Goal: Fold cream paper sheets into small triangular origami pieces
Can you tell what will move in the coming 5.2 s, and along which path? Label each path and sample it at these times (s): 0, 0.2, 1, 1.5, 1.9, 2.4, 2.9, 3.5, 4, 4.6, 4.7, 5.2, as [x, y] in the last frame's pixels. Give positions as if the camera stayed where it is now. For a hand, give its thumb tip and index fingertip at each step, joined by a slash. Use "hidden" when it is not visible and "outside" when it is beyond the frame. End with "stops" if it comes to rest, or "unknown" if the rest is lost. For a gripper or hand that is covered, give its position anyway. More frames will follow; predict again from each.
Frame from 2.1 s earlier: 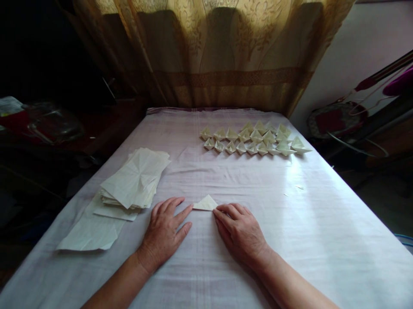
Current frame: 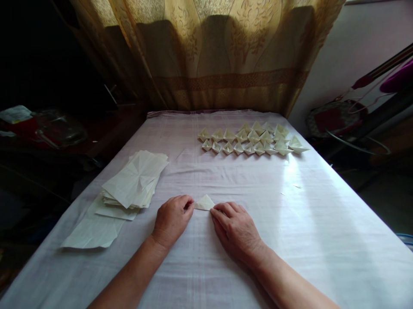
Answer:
small folded cream paper piece: [205, 203] [205, 203] [205, 203] [204, 203] [205, 202] [207, 203] [206, 202] [206, 199] [204, 199] [200, 198] [200, 198] [197, 194]
left hand: [189, 205]/[192, 205] [190, 205]/[192, 208] [190, 221]/[198, 209] [193, 219]/[196, 212] [194, 221]/[198, 211] [195, 212]/[197, 211] [197, 212]/[198, 211] [199, 206]/[199, 204] [192, 200]/[197, 198] [193, 200]/[196, 197] [194, 201]/[196, 196] [193, 198]/[196, 192]
right hand: [216, 217]/[210, 214] [216, 216]/[209, 213] [216, 218]/[209, 216] [215, 220]/[209, 213] [218, 220]/[211, 214] [225, 212]/[218, 204] [220, 213]/[215, 211] [215, 204]/[212, 205] [216, 199]/[211, 198] [213, 205]/[210, 205] [212, 207]/[209, 207] [207, 208]/[204, 207]

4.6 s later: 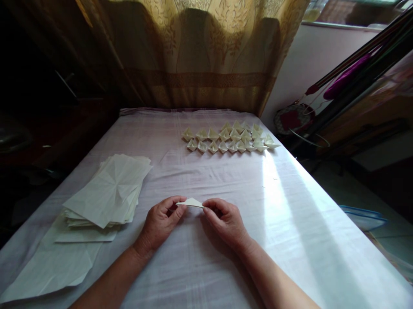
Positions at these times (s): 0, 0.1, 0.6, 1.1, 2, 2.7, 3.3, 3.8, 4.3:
small folded cream paper piece: [192, 203] [191, 203] [188, 200] [188, 199] [194, 203] [200, 203] [197, 200] [191, 201] [193, 203]
left hand: [184, 206]/[186, 202] [185, 208]/[186, 201] [185, 205]/[186, 196] [181, 208]/[185, 196] [185, 204]/[191, 199] [190, 205]/[195, 201] [191, 203]/[193, 203] [191, 203]/[193, 211] [195, 208]/[194, 207]
right hand: [206, 209]/[202, 208] [205, 211]/[201, 210] [200, 212]/[197, 212] [202, 211]/[196, 209] [202, 207]/[199, 205] [204, 210]/[199, 198] [205, 205]/[203, 203] [205, 209]/[194, 203] [211, 203]/[205, 195]

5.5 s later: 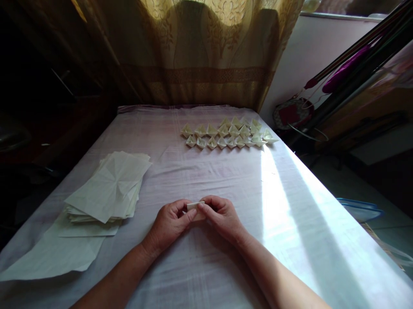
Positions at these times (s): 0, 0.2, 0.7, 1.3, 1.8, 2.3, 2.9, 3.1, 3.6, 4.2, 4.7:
left hand: [199, 211]/[198, 212] [198, 211]/[197, 213] [196, 205]/[195, 212] [197, 207]/[195, 217] [199, 211]/[195, 213] [196, 206]/[191, 198] [196, 202]/[192, 207] [195, 201]/[191, 208] [184, 204]/[187, 199] [193, 228]/[203, 211] [194, 230]/[204, 211]
right hand: [199, 205]/[200, 212] [200, 204]/[201, 213] [203, 200]/[205, 212] [200, 203]/[202, 212] [204, 197]/[200, 203] [201, 206]/[203, 216] [199, 209]/[203, 219] [198, 210]/[203, 220] [203, 197]/[205, 204] [204, 196]/[206, 198] [197, 193]/[202, 191]

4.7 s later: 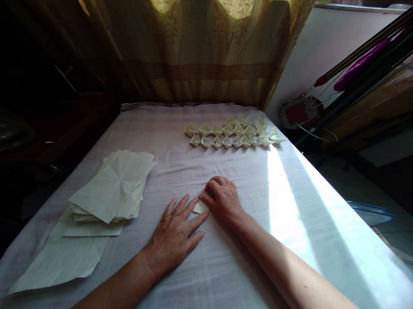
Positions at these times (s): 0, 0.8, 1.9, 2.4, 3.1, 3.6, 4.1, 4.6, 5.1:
left hand: [199, 232]/[209, 213] [198, 231]/[205, 212] [194, 226]/[197, 206] [202, 220]/[203, 200] [200, 217]/[203, 206] [200, 217]/[201, 214] [193, 209]/[191, 212] [193, 206]/[191, 211] [193, 204]/[190, 210]
right hand: [202, 193]/[207, 192] [209, 213]/[200, 210] [208, 218]/[198, 211] [206, 219]/[197, 209] [212, 216]/[203, 212] [207, 214]/[201, 210] [207, 206]/[208, 210] [207, 203]/[210, 209] [207, 202]/[209, 208]

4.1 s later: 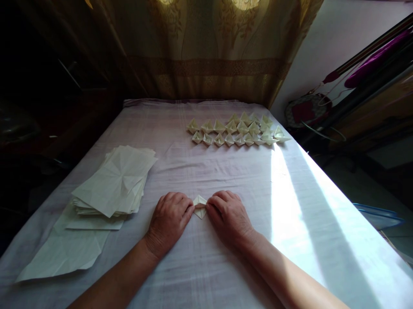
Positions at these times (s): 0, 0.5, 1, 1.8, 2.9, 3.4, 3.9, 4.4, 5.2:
left hand: [193, 206]/[191, 209] [192, 204]/[190, 208] [193, 201]/[190, 207] [191, 201]/[188, 204] [185, 215]/[203, 205] [192, 217]/[204, 205] [193, 219]/[203, 206] [180, 219]/[195, 206] [199, 218]/[205, 201]

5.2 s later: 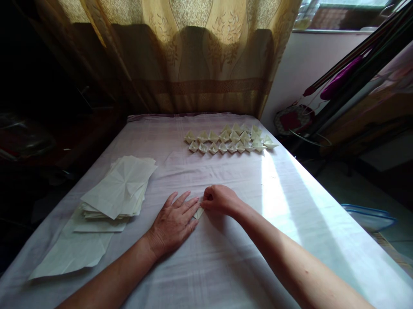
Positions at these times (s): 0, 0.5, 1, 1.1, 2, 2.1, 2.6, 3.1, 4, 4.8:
small folded cream paper piece: [199, 210] [199, 211] [199, 203] [201, 195] [189, 212] [190, 212] [192, 209] stops
left hand: [196, 219]/[201, 204] [199, 205]/[200, 205] [198, 202]/[200, 199] [200, 192]/[200, 191] [182, 218]/[183, 221] [183, 218]/[184, 220] [185, 212]/[182, 216] [186, 207]/[181, 214] [187, 209]/[181, 212] [185, 208]/[185, 208]
right hand: [204, 204]/[206, 205] [205, 203]/[206, 204] [210, 203]/[205, 202] [209, 206]/[204, 201] [193, 216]/[193, 219] [196, 217]/[192, 219] [199, 211]/[199, 215] [200, 207]/[202, 213] [199, 208]/[199, 211] [202, 209]/[197, 209]

